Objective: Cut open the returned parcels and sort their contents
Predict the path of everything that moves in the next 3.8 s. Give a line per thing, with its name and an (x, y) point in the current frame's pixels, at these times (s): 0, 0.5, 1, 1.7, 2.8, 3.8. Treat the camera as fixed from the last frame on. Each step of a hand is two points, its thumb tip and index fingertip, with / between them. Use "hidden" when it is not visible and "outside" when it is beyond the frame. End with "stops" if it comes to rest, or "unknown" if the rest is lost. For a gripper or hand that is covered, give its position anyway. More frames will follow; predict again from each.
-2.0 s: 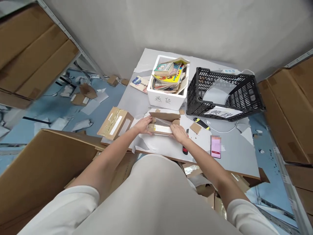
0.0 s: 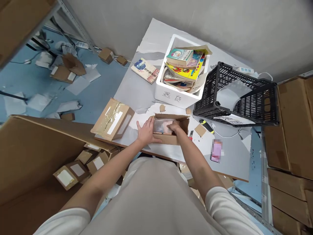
small cardboard parcel: (170, 129) (168, 122) stops
orange paperback book: hidden (178, 141) (168, 140) (180, 133) (183, 153) (189, 149)
white foam wrapping sheet: (163, 126) (175, 144) (154, 122) (139, 113) (140, 131) (140, 131)
left hand: (161, 137)/(154, 118) (170, 148)/(158, 114) (158, 137)/(160, 135) (128, 121)/(130, 114) (174, 157)/(179, 155) (176, 155)/(179, 155)
right hand: (167, 126)/(170, 124) (191, 133)/(188, 134) (175, 149)/(178, 137) (191, 135)/(188, 132) (200, 142)/(193, 128) (203, 143)/(199, 125)

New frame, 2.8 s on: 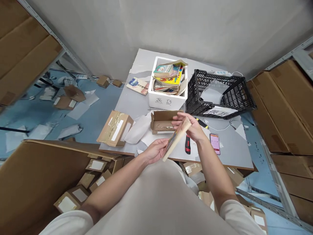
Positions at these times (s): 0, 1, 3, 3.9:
orange paperback book: (177, 138) (181, 135) (179, 78) (181, 77)
white foam wrapping sheet: (138, 129) (138, 129) (140, 125) (143, 117)
left hand: (169, 141)/(174, 141) (171, 140)/(175, 142) (153, 136)/(145, 124) (150, 131)/(151, 132)
right hand: (184, 122)/(179, 115) (187, 122)/(184, 112) (183, 87)/(192, 80) (178, 134)/(180, 127)

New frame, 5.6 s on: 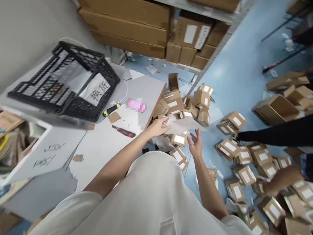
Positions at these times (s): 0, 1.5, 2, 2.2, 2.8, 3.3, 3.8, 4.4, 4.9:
small cardboard parcel with shiny tape: hidden (43, 232) (83, 165) (84, 165) (80, 166) (83, 170) (93, 165) (89, 167) (81, 166)
left hand: (171, 128)/(170, 116) outside (84, 179)/(77, 178) (85, 180)/(78, 181) (88, 176)/(82, 174) (68, 183)/(67, 184) (79, 184)/(83, 178) (91, 186)/(97, 179) (71, 184)/(85, 184)
right hand: (188, 137)/(198, 128) (51, 207)/(51, 202) (102, 154)/(106, 147) (101, 153)/(99, 144) (91, 157)/(85, 144) (90, 156)/(90, 147) (102, 145)/(104, 142) (110, 154)/(110, 152) (92, 147)/(106, 147)

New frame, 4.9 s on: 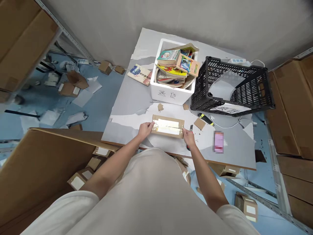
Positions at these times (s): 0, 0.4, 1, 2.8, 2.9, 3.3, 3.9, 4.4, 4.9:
small cardboard parcel with shiny tape: (168, 127) (167, 128) (167, 133) (168, 127) stops
red and black utility knife: (191, 129) (191, 129) (191, 129) (191, 129) (191, 129) (191, 135) (177, 127) (165, 128) (163, 125)
left hand: (153, 123)/(152, 131) (149, 133)/(150, 127) (152, 129)/(153, 129) (154, 124)/(152, 129) (154, 124)/(152, 129) (159, 136)/(158, 128) (162, 138)/(166, 133) stops
right hand: (183, 128)/(181, 136) (183, 136)/(183, 131) (182, 134)/(180, 136) (183, 128)/(179, 130) (185, 129)/(180, 130) (185, 141)/(192, 136) (180, 133)/(176, 122) (172, 130)/(164, 124) (170, 129)/(161, 123)

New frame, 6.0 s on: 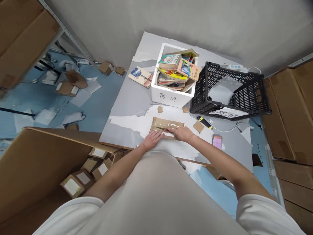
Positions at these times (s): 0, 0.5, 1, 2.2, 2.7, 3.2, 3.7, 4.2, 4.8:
red and black utility knife: (169, 131) (194, 139) (196, 146) (191, 156) (186, 142) (185, 136) (184, 141) (189, 132) (180, 147)
left hand: (158, 139)/(164, 136) (158, 138)/(165, 135) (166, 142)/(167, 130) (166, 141)/(168, 121) (154, 140)/(151, 128) (151, 134)/(152, 134) (149, 140)/(150, 135) (152, 128)/(152, 126) (163, 121)/(163, 112)
right hand: (174, 134)/(166, 128) (206, 143)/(192, 136) (197, 147)/(198, 139) (193, 160)/(192, 150) (184, 143)/(185, 141) (183, 140)/(184, 136) (181, 143)/(183, 140) (185, 133)/(187, 130) (177, 144)/(179, 144)

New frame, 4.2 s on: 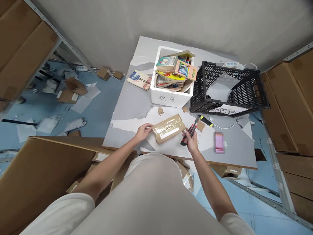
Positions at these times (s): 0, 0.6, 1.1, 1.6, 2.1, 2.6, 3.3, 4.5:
small cardboard parcel with shiny tape: (169, 129) (169, 128) (165, 128) (167, 129) (167, 128) (169, 121) (166, 132) (168, 136)
red and black utility knife: (190, 131) (182, 146) (186, 127) (187, 143) (188, 145) (200, 153) (186, 133) (188, 135)
left hand: (154, 129)/(154, 127) (165, 122)/(164, 113) (156, 129)/(148, 124) (164, 138)/(163, 119) (164, 137)/(163, 119) (166, 132)/(163, 115) (155, 131)/(152, 127) (156, 137)/(153, 133)
right hand: (186, 132)/(189, 129) (180, 144)/(181, 143) (185, 129)/(186, 127) (186, 144)/(188, 135) (186, 147)/(185, 136) (195, 156)/(197, 146) (182, 135)/(184, 134) (183, 136)/(185, 137)

